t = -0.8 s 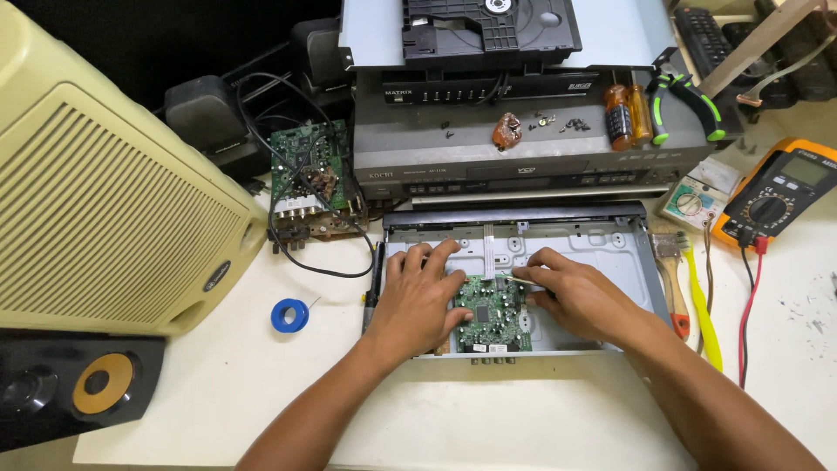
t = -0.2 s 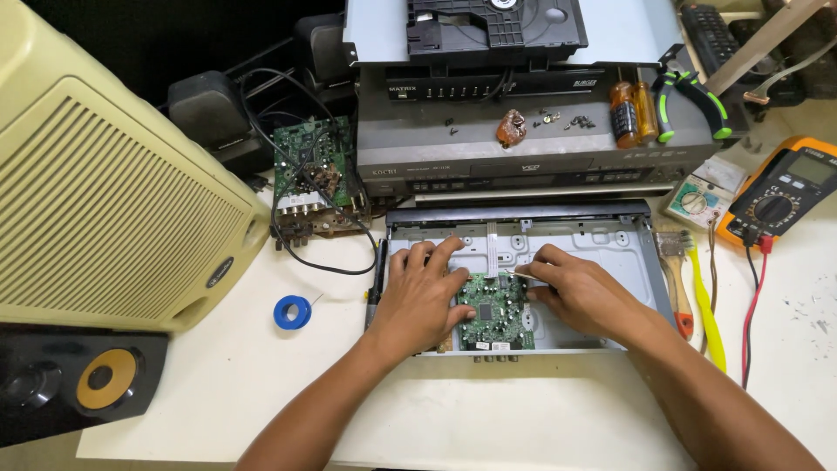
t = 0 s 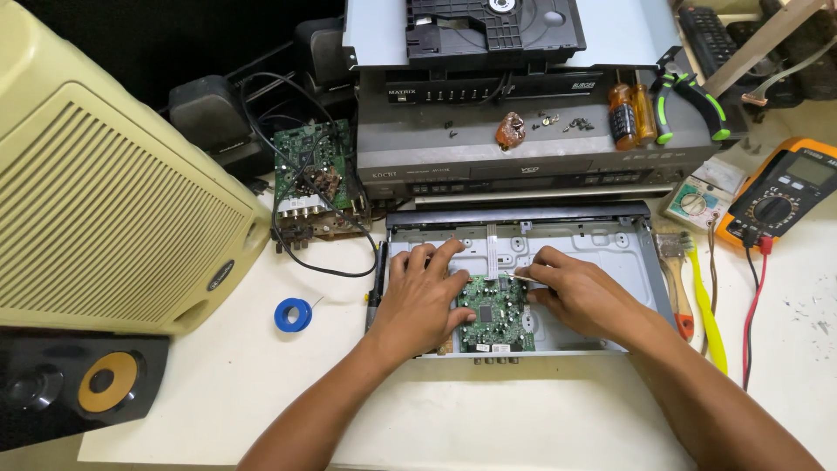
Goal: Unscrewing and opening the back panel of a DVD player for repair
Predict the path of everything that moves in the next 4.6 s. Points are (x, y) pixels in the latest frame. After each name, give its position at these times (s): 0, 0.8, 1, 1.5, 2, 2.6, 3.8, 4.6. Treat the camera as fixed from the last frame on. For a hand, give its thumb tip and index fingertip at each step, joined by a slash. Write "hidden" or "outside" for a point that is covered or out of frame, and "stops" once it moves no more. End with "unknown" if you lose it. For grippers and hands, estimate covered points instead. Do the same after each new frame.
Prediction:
thin metal tweezers: (524, 279) (559, 250) (559, 259) (569, 129) (555, 125) (550, 245) (474, 258) (476, 253)
right hand: (531, 294)/(525, 281) (575, 277)/(573, 257) (576, 282)/(573, 260) (570, 117)/(567, 107) (570, 109)/(566, 116) (536, 250)/(532, 246) (476, 271)/(483, 276) (480, 269)/(481, 265)

